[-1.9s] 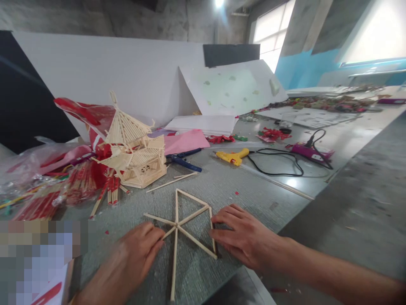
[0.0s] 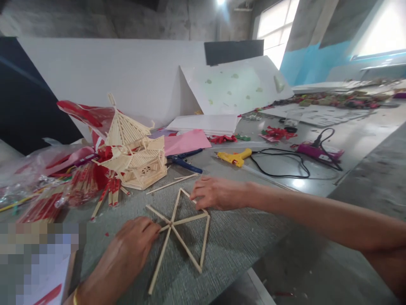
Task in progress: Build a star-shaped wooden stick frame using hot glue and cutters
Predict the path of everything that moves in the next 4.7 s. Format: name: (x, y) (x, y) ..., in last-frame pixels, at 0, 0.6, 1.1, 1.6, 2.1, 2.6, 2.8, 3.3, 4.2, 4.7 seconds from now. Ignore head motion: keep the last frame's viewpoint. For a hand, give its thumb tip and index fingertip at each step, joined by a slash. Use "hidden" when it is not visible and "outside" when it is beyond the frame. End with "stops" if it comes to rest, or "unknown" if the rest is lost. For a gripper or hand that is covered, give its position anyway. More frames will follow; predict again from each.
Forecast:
left hand: (151, 233)/(160, 236) (149, 232)/(154, 233) (144, 241)/(154, 241) (143, 236)/(153, 236) (158, 245)/(163, 243) (173, 260)/(176, 262) (181, 260)/(182, 270) (179, 256)/(179, 270) (180, 259)/(182, 271) (179, 255)/(182, 263)
right hand: (201, 206)/(200, 211) (200, 221)/(200, 228) (202, 223)/(204, 231) (200, 232)/(206, 237) (202, 229)/(204, 236) (202, 228)/(202, 237) (203, 227)/(202, 236) (201, 232)/(203, 237) (199, 235)/(202, 238) (201, 230)/(203, 241)

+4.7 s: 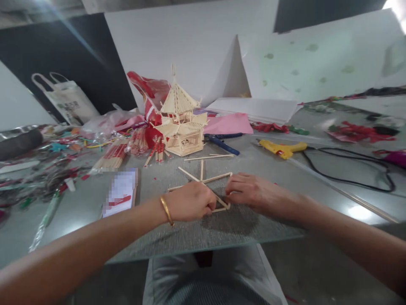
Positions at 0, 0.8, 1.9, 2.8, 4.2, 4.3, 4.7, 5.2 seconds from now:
left hand: (210, 209)/(211, 215) (210, 207)/(210, 216) (210, 211)/(210, 217) (204, 205)/(207, 211) (189, 202)/(198, 204) (195, 205)/(201, 206) (207, 211)/(205, 218) (207, 210)/(205, 219)
right hand: (234, 197)/(232, 207) (234, 199)/(231, 207) (231, 207)/(229, 210) (233, 207)/(227, 208) (241, 188)/(233, 191) (255, 180)/(246, 182) (288, 147)/(280, 143) (282, 144)/(276, 142)

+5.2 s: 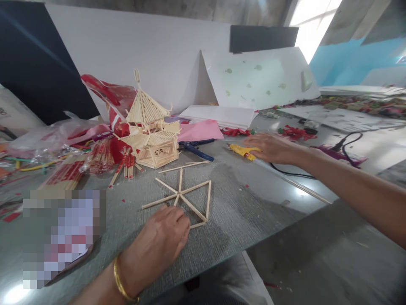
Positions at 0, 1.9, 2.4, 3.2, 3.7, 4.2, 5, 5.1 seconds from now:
left hand: (186, 228)/(185, 238) (151, 207)/(157, 207) unknown

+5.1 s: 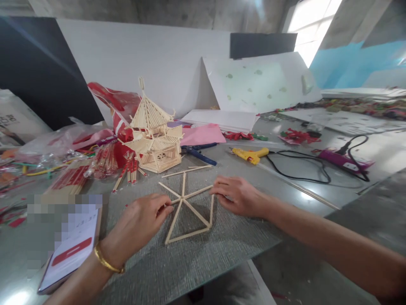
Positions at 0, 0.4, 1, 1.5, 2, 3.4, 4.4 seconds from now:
left hand: (171, 207)/(171, 211) (162, 199)/(164, 200) (154, 203)/(157, 205) (149, 194)/(150, 198) (157, 194)/(159, 197) (157, 204)/(157, 211) (155, 204)/(158, 210)
right hand: (219, 195)/(210, 197) (221, 209)/(212, 213) (221, 202)/(213, 207) (224, 189)/(216, 194) (223, 186)/(216, 189) (211, 202)/(206, 204) (211, 228)/(210, 234)

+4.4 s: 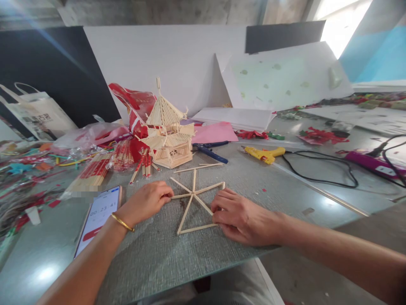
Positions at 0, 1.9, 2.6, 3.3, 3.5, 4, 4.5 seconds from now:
short wooden stick: (207, 164) (204, 165) (196, 185) (184, 213) (189, 201) (205, 225) (207, 228)
left hand: (168, 197)/(171, 202) (162, 177)/(164, 177) (171, 183)/(172, 184) (178, 192)/(180, 193) (188, 208)/(190, 209) (197, 225)/(195, 232) (194, 224)/(195, 232)
right hand: (222, 223)/(221, 228) (205, 163)/(203, 164) (200, 225)/(201, 230) (191, 225)/(195, 227) (198, 213)/(201, 219) (222, 212)/(219, 219) (223, 218)/(226, 225)

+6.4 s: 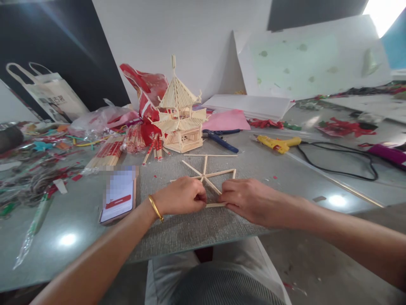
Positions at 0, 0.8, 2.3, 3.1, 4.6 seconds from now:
left hand: (201, 201)/(204, 208) (201, 201)/(203, 210) (200, 191)/(201, 197) (195, 200)/(194, 203) (209, 205)/(207, 212)
right hand: (227, 202)/(228, 209) (245, 196)/(234, 197) (223, 205)/(228, 211) (227, 204)/(230, 210) (227, 207)/(228, 211)

